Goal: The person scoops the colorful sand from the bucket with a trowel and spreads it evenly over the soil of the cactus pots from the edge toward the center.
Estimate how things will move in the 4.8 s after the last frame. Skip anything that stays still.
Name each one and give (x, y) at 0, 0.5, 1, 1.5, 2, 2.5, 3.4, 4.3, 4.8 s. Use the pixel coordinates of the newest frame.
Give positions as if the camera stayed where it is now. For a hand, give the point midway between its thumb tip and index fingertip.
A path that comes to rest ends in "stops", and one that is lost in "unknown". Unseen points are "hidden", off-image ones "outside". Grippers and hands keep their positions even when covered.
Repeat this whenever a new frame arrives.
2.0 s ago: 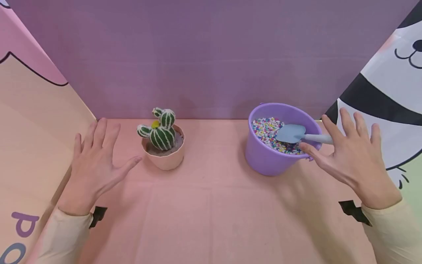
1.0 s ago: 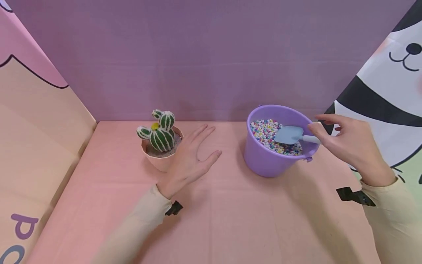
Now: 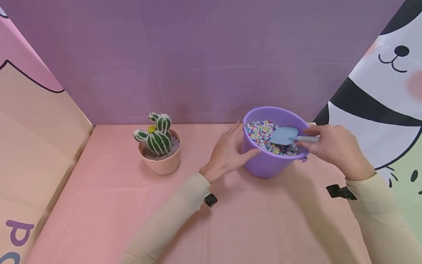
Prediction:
light blue trowel: (295, 138) (300, 139) (296, 141) (280, 136) (281, 137) (284, 135) (290, 133) (286, 132) (278, 132)
right hand: (303, 138) (313, 139) (308, 140) (289, 136) (290, 138) (297, 138) (308, 137) (302, 136) (294, 136)

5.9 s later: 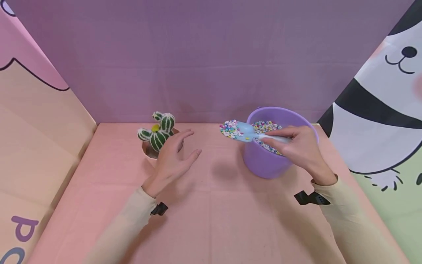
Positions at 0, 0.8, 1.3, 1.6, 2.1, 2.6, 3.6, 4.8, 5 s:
light blue trowel: (254, 136) (236, 137) (226, 138) (219, 139) (208, 140) (203, 139) (199, 139) stops
left hand: (206, 141) (184, 149) (164, 150) (155, 149) (156, 146) (158, 147) stops
right hand: (270, 137) (254, 139) (243, 140) (235, 140) (225, 140) (219, 139) (213, 137) (214, 134) (214, 134)

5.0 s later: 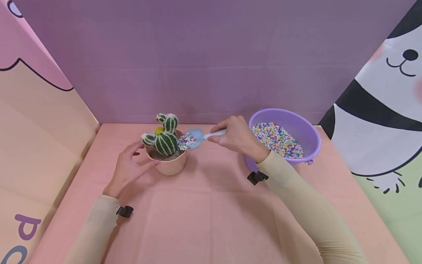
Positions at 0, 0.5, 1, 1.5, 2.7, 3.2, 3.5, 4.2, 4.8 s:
light blue trowel: (201, 137) (202, 137) (202, 136) (201, 136) (204, 138) (203, 139) (205, 138) (208, 138) (212, 143)
right hand: (217, 136) (218, 135) (218, 134) (217, 135) (218, 137) (219, 137) (220, 137) (225, 138) (229, 143)

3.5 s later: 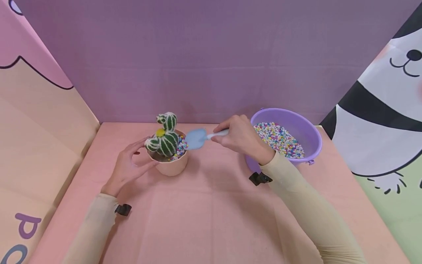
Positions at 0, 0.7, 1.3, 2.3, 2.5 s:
light blue trowel: (205, 137) (208, 138) (213, 142) (242, 132) (245, 132)
left hand: (164, 149) (164, 151) (164, 150) (158, 139) (163, 139)
right hand: (220, 136) (226, 137) (230, 142) (257, 135) (260, 135)

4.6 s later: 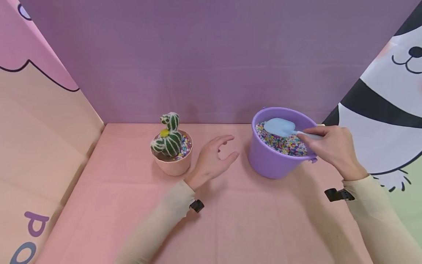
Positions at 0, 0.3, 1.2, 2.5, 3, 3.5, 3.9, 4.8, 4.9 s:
light blue trowel: (292, 131) (295, 134) (306, 137) (288, 139) (295, 137) (299, 135) stops
left hand: (243, 143) (252, 141) (268, 137) stops
right hand: (306, 133) (307, 136) (319, 137) (296, 139) (310, 139) (316, 138) stops

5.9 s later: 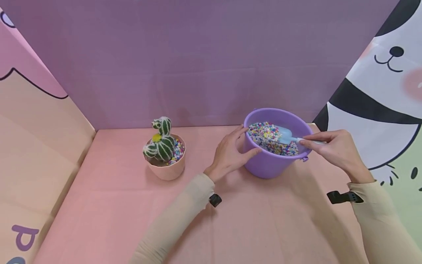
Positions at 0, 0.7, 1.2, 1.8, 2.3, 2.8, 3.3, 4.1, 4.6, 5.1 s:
light blue trowel: (290, 138) (287, 138) (269, 140) (252, 142) (239, 145) (224, 147) (212, 147) (202, 144) stops
left hand: (260, 138) (248, 140) (226, 152) (190, 173) (158, 164) (162, 153) stops
right hand: (307, 141) (300, 140) (284, 143) (267, 145) (255, 146) (241, 148) (226, 147) (214, 142) stops

